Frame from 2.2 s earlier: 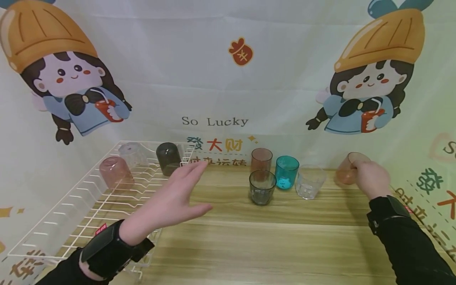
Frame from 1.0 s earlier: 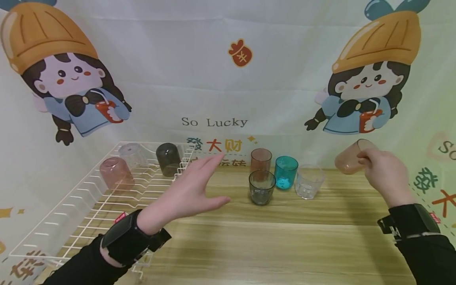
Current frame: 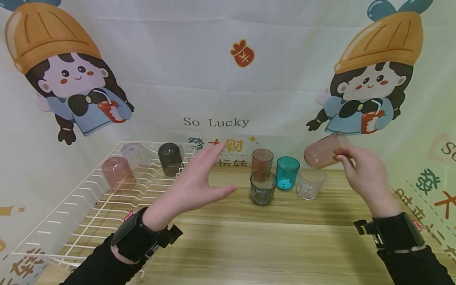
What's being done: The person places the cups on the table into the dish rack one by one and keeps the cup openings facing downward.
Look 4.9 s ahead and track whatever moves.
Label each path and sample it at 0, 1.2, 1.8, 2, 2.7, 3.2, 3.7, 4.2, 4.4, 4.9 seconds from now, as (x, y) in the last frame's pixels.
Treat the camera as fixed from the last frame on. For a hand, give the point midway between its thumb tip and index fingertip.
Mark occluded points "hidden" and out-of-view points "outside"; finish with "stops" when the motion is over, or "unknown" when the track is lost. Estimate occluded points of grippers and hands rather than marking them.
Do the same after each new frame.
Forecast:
translucent pink cup: (326, 151) (294, 148) (276, 152) (271, 153) (265, 156) (261, 161) (260, 166) (253, 164) (248, 164) (239, 164)
left hand: (225, 162) (231, 157) (235, 155) (235, 154) (241, 156) (242, 160) (242, 164) (236, 162) (231, 161) (222, 159)
right hand: (323, 153) (299, 155) (285, 161) (281, 163) (275, 166) (271, 172) (272, 172) (273, 172) stops

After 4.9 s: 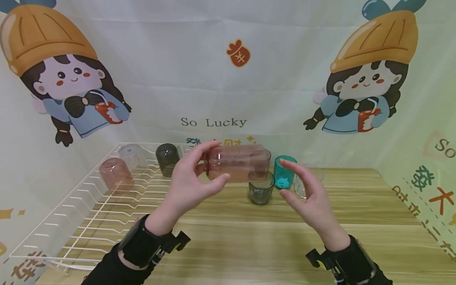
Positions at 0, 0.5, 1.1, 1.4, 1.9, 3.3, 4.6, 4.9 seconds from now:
translucent pink cup: (236, 164) (223, 164) (206, 161) (197, 158) (179, 156) (157, 160) (154, 171) (156, 174)
left hand: (219, 159) (209, 158) (192, 155) (185, 152) (170, 149) (151, 152) (149, 168) (154, 169)
right hand: (272, 174) (269, 175) (266, 179) (266, 180) (270, 180) (290, 187) (302, 183) (303, 176)

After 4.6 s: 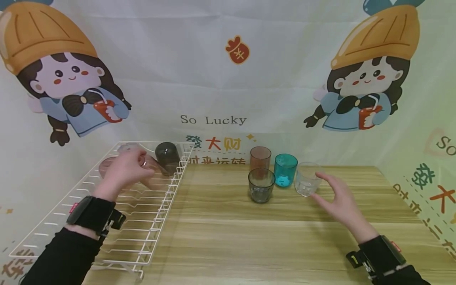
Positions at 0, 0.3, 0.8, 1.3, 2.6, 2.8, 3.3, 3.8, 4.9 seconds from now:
left hand: (148, 166) (153, 168) (155, 169) (159, 170) (165, 167) (165, 165) (161, 155) (164, 152) (179, 156)
right hand: (302, 181) (303, 175) (303, 169) (302, 165) (301, 166) (301, 165) (299, 167) (297, 170) (293, 175)

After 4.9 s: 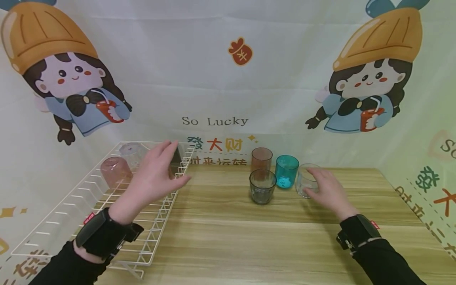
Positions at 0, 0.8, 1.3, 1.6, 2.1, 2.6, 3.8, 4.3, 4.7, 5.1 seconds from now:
clear faceted glass: (309, 181) (309, 181) (308, 180) (308, 181) (312, 184) (318, 178) (288, 165) (274, 166) (267, 163) (265, 163)
left hand: (181, 158) (198, 164) (206, 169) (211, 171) (217, 171) (220, 170) unknown
right hand: (295, 176) (293, 179) (295, 180) (296, 180) (302, 182) (306, 178) (286, 174) (276, 174) (271, 171) (272, 171)

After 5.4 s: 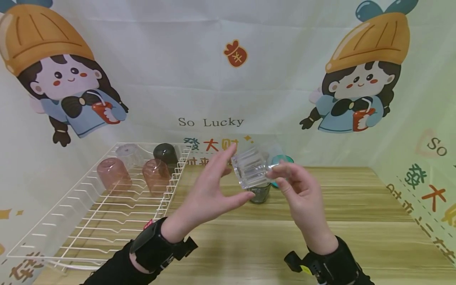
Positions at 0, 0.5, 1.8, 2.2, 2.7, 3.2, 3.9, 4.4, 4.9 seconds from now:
clear faceted glass: (256, 165) (251, 170) (243, 171) (232, 167) (215, 165) (203, 164) (182, 162) (168, 164) (153, 167)
left hand: (239, 167) (241, 171) (231, 172) (221, 168) (208, 164) (197, 165) (178, 160) (167, 162) (154, 164)
right hand: (266, 172) (260, 177) (265, 173) (270, 173) (275, 174) (278, 176) (278, 178) (280, 182) (283, 185)

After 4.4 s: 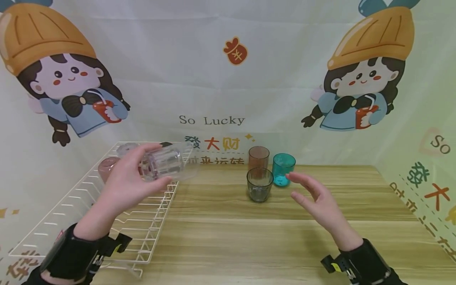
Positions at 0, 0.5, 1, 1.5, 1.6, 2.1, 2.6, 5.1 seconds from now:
clear faceted glass: (167, 163) (153, 166) (144, 171) (137, 179) (136, 180) (126, 190) (118, 195) hidden
left hand: (167, 161) (154, 163) (143, 166) (138, 174) (136, 176) (130, 183) (123, 185) unknown
right hand: (281, 181) (284, 184) (285, 186) (284, 189) (284, 189) (278, 188) (271, 185) (265, 174)

